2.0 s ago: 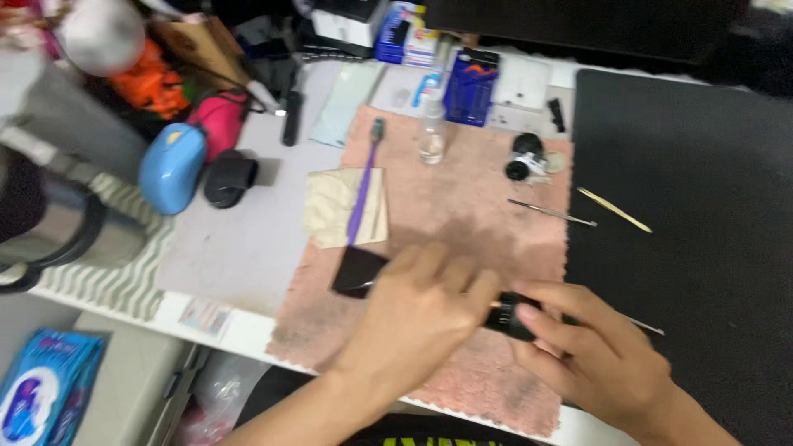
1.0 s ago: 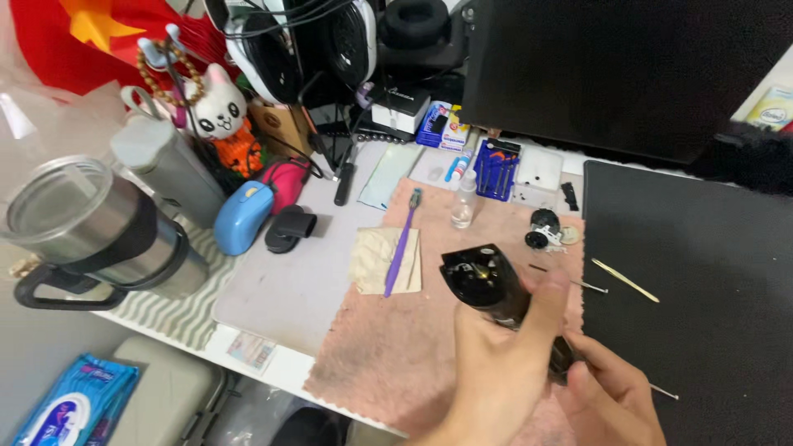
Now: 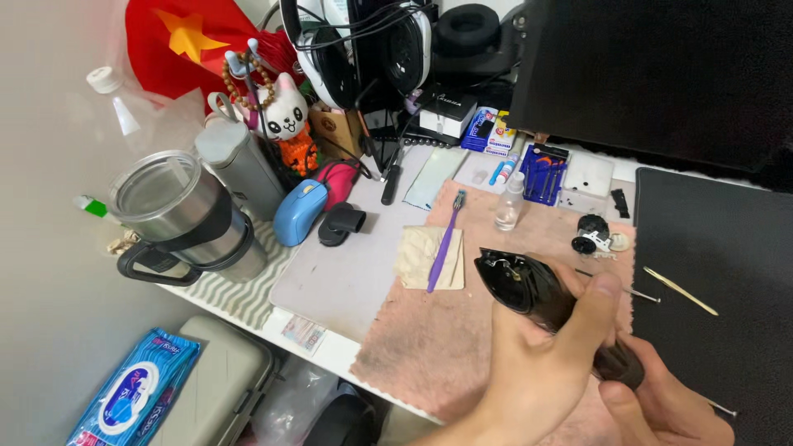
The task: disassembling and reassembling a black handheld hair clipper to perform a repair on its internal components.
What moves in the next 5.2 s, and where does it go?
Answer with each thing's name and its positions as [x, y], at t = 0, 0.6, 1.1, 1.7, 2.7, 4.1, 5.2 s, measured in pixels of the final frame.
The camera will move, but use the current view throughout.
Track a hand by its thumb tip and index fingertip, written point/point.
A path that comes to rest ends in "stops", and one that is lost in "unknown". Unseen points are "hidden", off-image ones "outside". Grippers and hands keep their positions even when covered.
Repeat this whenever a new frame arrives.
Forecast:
black hair clipper body: [555, 310] [546, 305] [585, 342] [570, 282] [571, 278] [555, 285] [554, 293]
round black clipper end cap: [584, 244] [584, 244] [584, 244] [584, 244] [584, 244] [600, 232] [570, 239]
left hand: [608, 277]/[584, 306] [586, 270]/[582, 319] [532, 336]/[546, 415] [601, 305]/[593, 254] [594, 289]/[583, 244] [570, 285]/[561, 241] [569, 270]/[563, 237]
right hand: [606, 380]/[616, 327] [603, 376]/[614, 340] [570, 345]/[596, 316] [599, 267]/[591, 244] [600, 257]/[589, 249] [602, 248]/[601, 210] [589, 241]/[582, 227]

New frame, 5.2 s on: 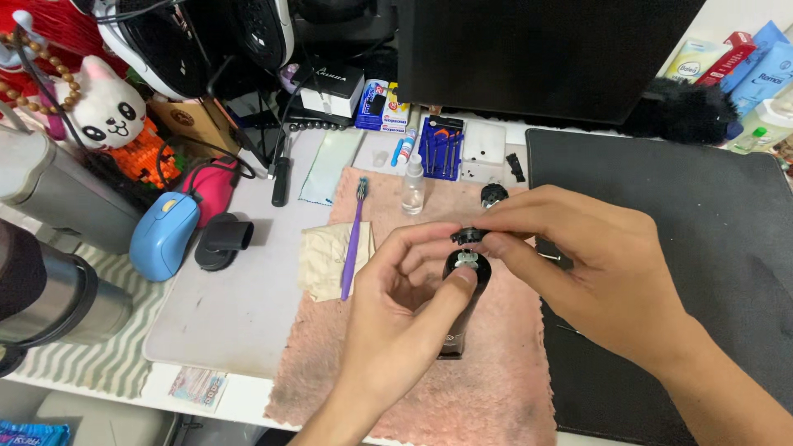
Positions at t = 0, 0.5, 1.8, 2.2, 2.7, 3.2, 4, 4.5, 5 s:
black hair clipper body: [461, 297] [463, 304] [466, 299] [467, 300] [466, 302] [466, 316] [469, 329] [466, 349] [466, 321]
round black clipper end cap: [468, 235] [464, 247] [473, 243] [477, 243] [495, 249] [499, 266] [495, 277] [506, 324] [502, 285]
left hand: [472, 270]/[461, 231] [475, 270]/[462, 232] [481, 268]/[463, 237] [485, 274]/[462, 222] [481, 297]/[464, 246] [493, 354]/[469, 271] [491, 380]/[466, 282] [483, 402]/[469, 305] [490, 367]/[464, 282]
right hand: [487, 241]/[477, 226] [495, 269]/[481, 260] [496, 246]/[494, 239] [495, 260]/[497, 260] [517, 240]/[506, 249] [519, 261]/[505, 268] [516, 273]/[527, 278] [531, 338]/[519, 310] [527, 290]/[521, 282]

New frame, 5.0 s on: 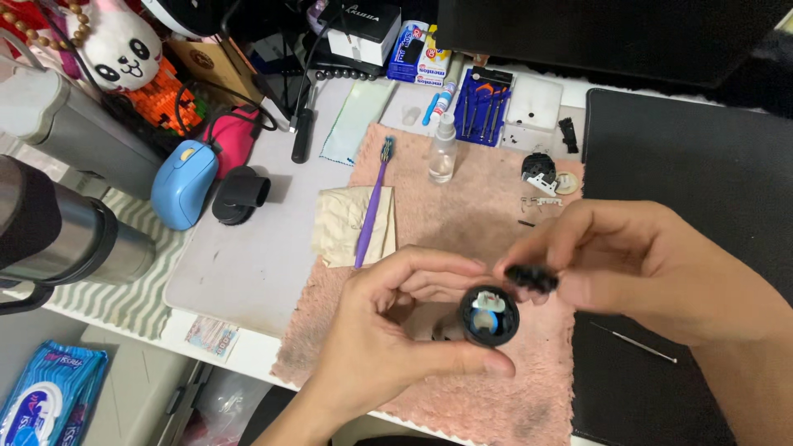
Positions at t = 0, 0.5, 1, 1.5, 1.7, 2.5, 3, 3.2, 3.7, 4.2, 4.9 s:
black hair clipper body: [480, 318] [477, 294] stops
round black clipper end cap: [530, 278] [521, 256] [522, 264] [521, 262] [522, 262] [523, 261] [520, 262] [521, 262] [537, 273] [551, 257] [541, 225]
left hand: [501, 378]/[483, 271] [502, 344]/[476, 256] [500, 349]/[476, 265] [498, 347]/[475, 265] [500, 344]/[477, 263] [500, 344]/[474, 265] [497, 344]/[474, 266] [498, 344]/[475, 265] [496, 345]/[473, 264] [496, 338]/[472, 260] [501, 335]/[476, 258]
right hand: [561, 288]/[556, 277] [550, 241]/[538, 256] [553, 259]/[525, 256] [555, 253]/[523, 245] [557, 252]/[519, 246] [557, 250]/[521, 242] [555, 251]/[517, 243] [556, 255]/[517, 248] [566, 291]/[521, 254] [580, 283]/[529, 233] [534, 265]/[525, 203]

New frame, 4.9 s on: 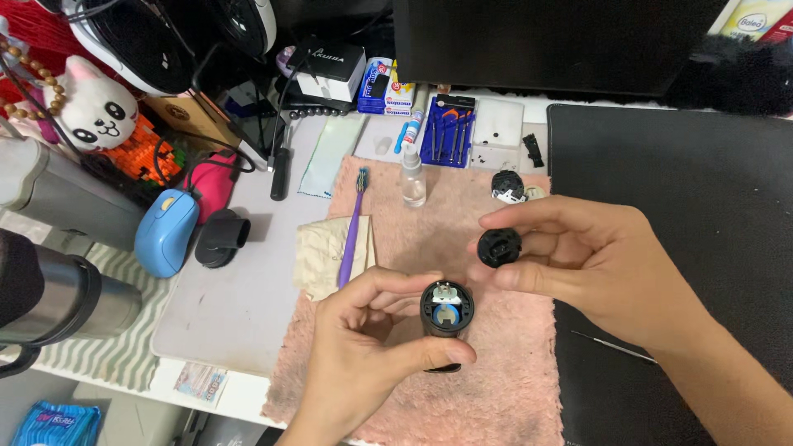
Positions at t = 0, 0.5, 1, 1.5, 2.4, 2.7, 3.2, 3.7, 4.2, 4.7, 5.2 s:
round black clipper end cap: [498, 247] [486, 245] [496, 248] [498, 254] [490, 247] [491, 247] [490, 249] [490, 251] [490, 261] stops
left hand: [469, 358]/[440, 284] [465, 356]/[438, 283] [464, 367]/[433, 296] [464, 370]/[435, 298] [466, 367]/[434, 298] [465, 369]/[435, 296] [467, 369]/[436, 298] [467, 374]/[439, 301] [471, 383]/[445, 309] stops
right hand: [496, 286]/[482, 227] [501, 280]/[475, 220] [524, 249]/[493, 229] [526, 253]/[491, 233] [528, 231]/[485, 228] [526, 231]/[486, 226] [518, 237]/[481, 229] [517, 240]/[484, 229] [519, 251]/[486, 235] stops

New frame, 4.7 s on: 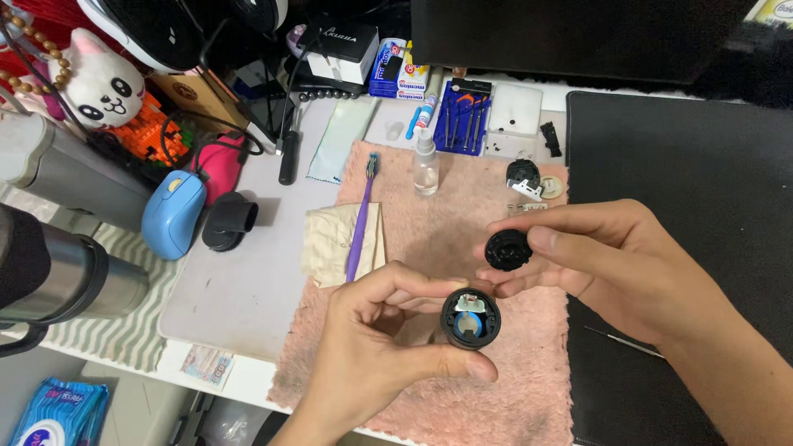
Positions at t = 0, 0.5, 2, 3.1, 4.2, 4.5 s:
round black clipper end cap: [508, 249] [507, 251] [518, 257] [524, 252] [477, 313] [484, 327]
left hand: [487, 375]/[457, 301] [487, 375]/[457, 301] [487, 375]/[454, 304] [484, 370]/[449, 304] [490, 375]/[450, 321] [487, 373]/[463, 309]
right hand: [541, 242]/[501, 221] [540, 242]/[500, 223] [547, 261]/[486, 233] [540, 221]/[505, 265] [463, 342]/[476, 284] [471, 350]/[478, 299]

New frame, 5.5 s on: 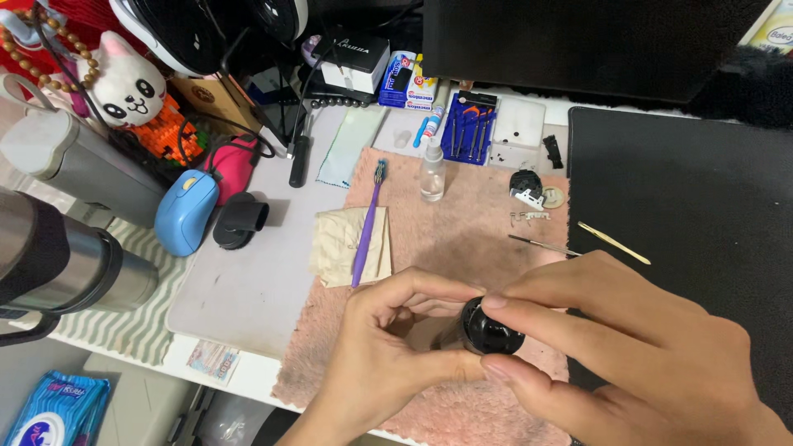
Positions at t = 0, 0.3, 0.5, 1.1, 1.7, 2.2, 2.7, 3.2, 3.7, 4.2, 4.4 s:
black hair clipper body: [471, 333] [470, 334] [469, 330] [473, 314] [467, 313] [466, 320] [464, 327] [461, 335] [456, 331] [460, 337] [463, 337]
round black clipper end cap: [494, 326] [496, 327] [496, 308] [477, 268] [484, 262] [474, 272] stops
left hand: [495, 369]/[475, 301] [498, 372]/[475, 302] [506, 370]/[473, 268] [485, 304]/[469, 260] [473, 292]/[476, 263] [468, 287]/[469, 266] [457, 293]/[468, 263] [473, 299]/[465, 268] [457, 306]/[459, 260] [465, 301]/[461, 269] [465, 301]/[461, 269]
right hand: [482, 349]/[490, 303] [486, 350]/[490, 303] [492, 331]/[493, 284] [495, 281]/[476, 252] [497, 284]/[488, 248] [492, 294]/[487, 271] [490, 275]/[482, 261] [496, 269]/[488, 261] [486, 284]/[479, 267] stops

